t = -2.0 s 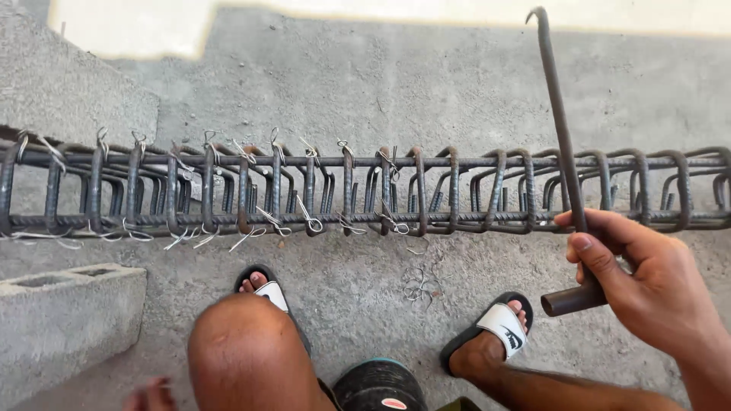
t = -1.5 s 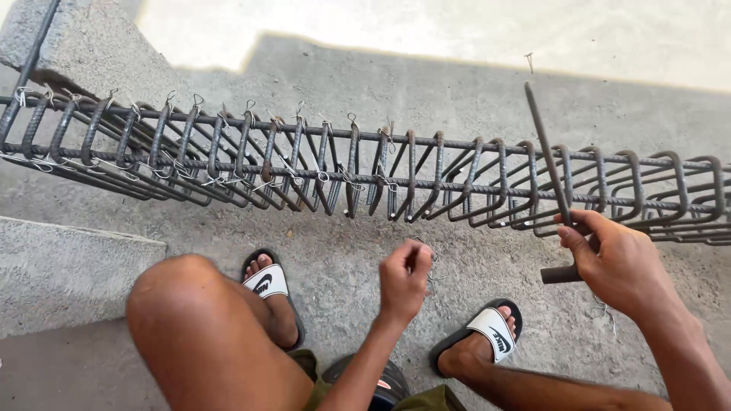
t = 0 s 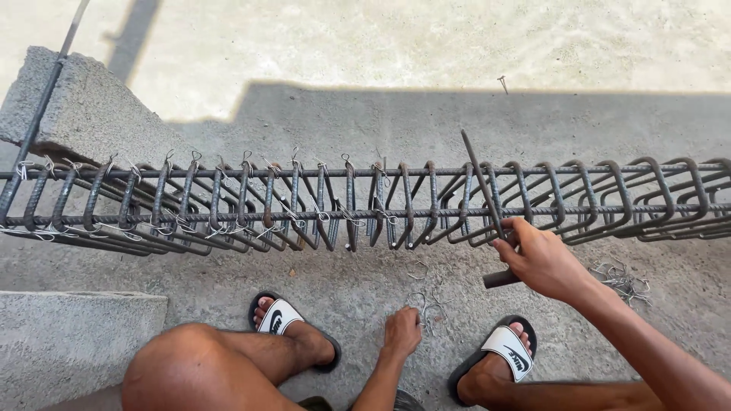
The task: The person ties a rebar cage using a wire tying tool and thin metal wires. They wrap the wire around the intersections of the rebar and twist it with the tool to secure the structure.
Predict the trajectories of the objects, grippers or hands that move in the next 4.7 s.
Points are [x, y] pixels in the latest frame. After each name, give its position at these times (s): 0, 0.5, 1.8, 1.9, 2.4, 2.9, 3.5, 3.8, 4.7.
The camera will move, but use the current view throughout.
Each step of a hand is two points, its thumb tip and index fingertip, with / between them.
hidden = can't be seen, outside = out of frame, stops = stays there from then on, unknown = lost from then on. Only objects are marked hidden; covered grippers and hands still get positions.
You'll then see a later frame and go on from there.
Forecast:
T-handled metal hook tool: [489, 203] [479, 198] [470, 187] [476, 187] stops
thin silver tie wire: [419, 319] [434, 321] [418, 219] [430, 215] [455, 203] [442, 206] hidden hidden [441, 253]
left hand: [413, 327]/[415, 326] [436, 329]/[436, 324] [412, 206]/[412, 203] [423, 202]/[420, 198] [434, 177]/[432, 175] [435, 171]/[426, 201] [460, 226]/[407, 255] [451, 226]/[414, 245] [443, 239]/[393, 267]
right hand: [498, 245]/[503, 235] [486, 249]/[492, 200] [479, 211]/[485, 187] [471, 227]/[476, 190] [469, 194]/[452, 208] [456, 203]/[435, 227] [444, 243]/[460, 277] [444, 244]/[456, 277] [455, 270]/[443, 268]

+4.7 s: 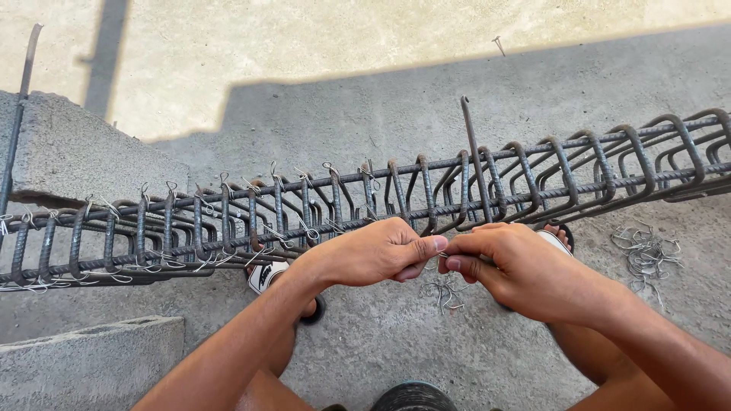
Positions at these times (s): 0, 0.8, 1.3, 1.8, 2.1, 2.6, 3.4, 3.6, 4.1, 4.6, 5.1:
thin silver tie wire: [442, 253] [445, 248] [439, 270] [447, 241] [444, 237] [436, 248] [441, 228] [445, 226] [446, 230] [440, 234] [433, 243]
left hand: [442, 241]/[392, 276] [436, 249]/[403, 289] [428, 266]/[386, 295] [428, 234]/[419, 279] [436, 223]/[421, 265] [432, 236]/[417, 274] [439, 215]/[428, 253] [445, 214]/[435, 252] [433, 217]/[416, 258] [429, 218]/[398, 260] [421, 234]/[381, 260]
right hand: [460, 270]/[448, 268] [476, 255]/[463, 254] [461, 274]/[474, 289] [481, 240]/[484, 247] [465, 239]/[466, 239] [443, 250]/[458, 250] [452, 225]/[476, 237] [457, 223]/[479, 239] [475, 252]/[458, 240] [457, 259]/[447, 245] [481, 269]/[444, 254]

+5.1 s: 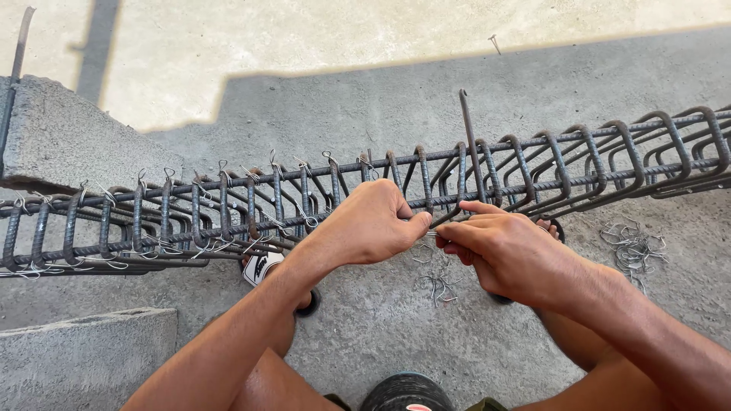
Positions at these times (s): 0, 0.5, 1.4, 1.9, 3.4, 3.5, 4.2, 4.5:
thin silver tie wire: [432, 232] [423, 232] [427, 226] [427, 213] [448, 250] [451, 246] [445, 239] [441, 223]
left hand: [421, 223]/[380, 248] [411, 219]/[367, 239] [413, 214]/[373, 246] [414, 181]/[392, 235] [446, 237]/[406, 270] [446, 235]/[408, 270] [440, 225]/[412, 255] [431, 206]/[418, 244]
right hand: [478, 258]/[442, 244] [465, 232]/[455, 232] [463, 248]/[458, 241] [473, 239]/[463, 233] [472, 259]/[481, 266] [470, 256]/[488, 266] [455, 248]/[472, 249] [453, 225]/[466, 227]

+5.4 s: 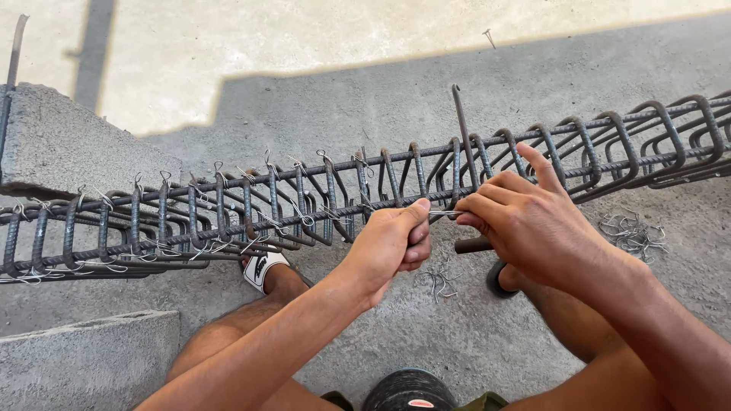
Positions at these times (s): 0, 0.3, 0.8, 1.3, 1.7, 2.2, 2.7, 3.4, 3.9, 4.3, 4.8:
thin silver tie wire: [436, 212] [433, 233] [448, 258] [436, 243] [430, 249] [419, 265] [428, 219] [412, 186] [442, 179] [402, 184] [402, 181]
left hand: [425, 203]/[414, 241] [429, 223]/[427, 267] [441, 261]/[412, 296] [424, 246]/[394, 279] [417, 249]/[385, 281] [425, 246]/[411, 290] [413, 207]/[414, 232] [380, 162]/[369, 199] [374, 136]/[368, 147] [374, 154]/[374, 164] [372, 166]/[372, 171]
right hand: [471, 230]/[467, 218] [492, 241]/[467, 221] [515, 271]/[463, 236] [497, 235]/[479, 217] [488, 238]/[473, 225] [479, 243]/[452, 234] [481, 219]/[475, 216] [472, 216]/[470, 209] [474, 196]/[477, 199] [420, 193]/[422, 195] [423, 192]/[423, 193]

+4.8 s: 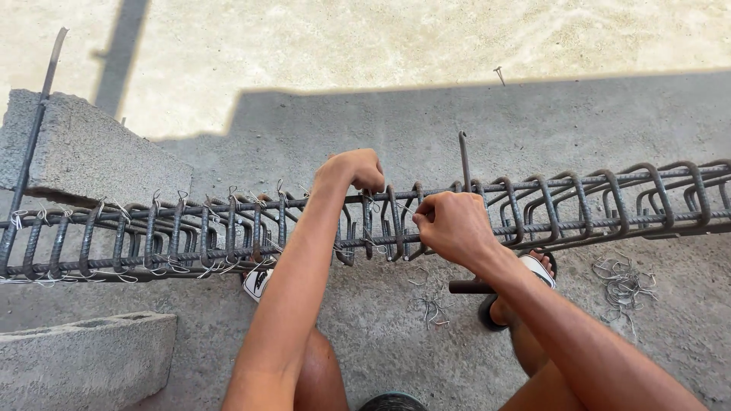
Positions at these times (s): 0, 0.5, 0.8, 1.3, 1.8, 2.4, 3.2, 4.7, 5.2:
T-handled metal hook tool: [469, 196] [469, 196] [469, 196] [469, 196] [469, 196] [469, 196] [474, 202] [407, 306] [402, 315]
thin silver tie wire: [401, 207] [398, 208] [395, 208] [395, 208] [399, 206] [404, 203] [411, 173] [404, 166] [404, 162]
left hand: [373, 188]/[373, 193] [372, 189]/[376, 191] [368, 187]/[379, 189] [370, 175]/[378, 178] [391, 172]/[388, 168] [401, 199]/[374, 177] [408, 180]/[386, 171] [404, 164]/[387, 177] [404, 166]/[387, 177]
right hand: [420, 221]/[420, 220] [412, 220]/[417, 223] [408, 218]/[416, 220] [407, 212]/[415, 212] [407, 205]/[417, 208] [411, 191]/[414, 210] [472, 182]/[474, 183] [400, 359]/[414, 306] [391, 371]/[409, 319]

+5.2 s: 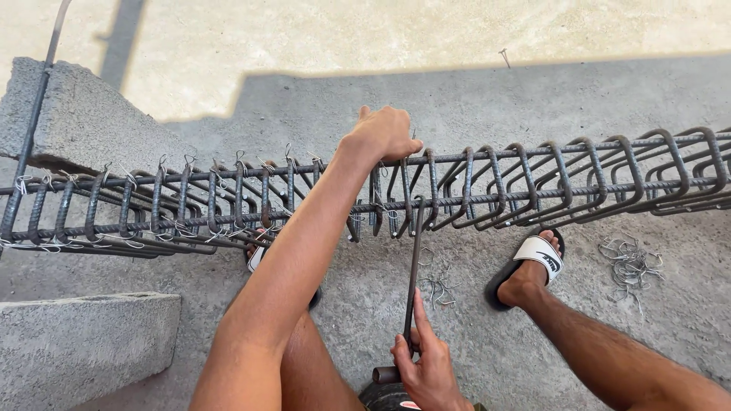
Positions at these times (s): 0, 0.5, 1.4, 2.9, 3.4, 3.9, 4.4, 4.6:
T-handled metal hook tool: [411, 288] [427, 286] [407, 251] [393, 246] [385, 249] [383, 251] [408, 242] [409, 241]
thin silver tie wire: [413, 138] [414, 139] [408, 153] stops
left hand: [413, 142]/[396, 153] [413, 142]/[397, 152] [417, 157]/[406, 146] [421, 163]/[414, 136] [422, 166]/[414, 139] [422, 166]/[415, 140] stops
right hand: [400, 344]/[418, 293] [411, 343]/[429, 293] [402, 305]/[410, 257] [394, 289]/[386, 247] [377, 294]/[377, 249] [376, 305]/[381, 255] [416, 325]/[397, 281] [421, 318]/[405, 299]

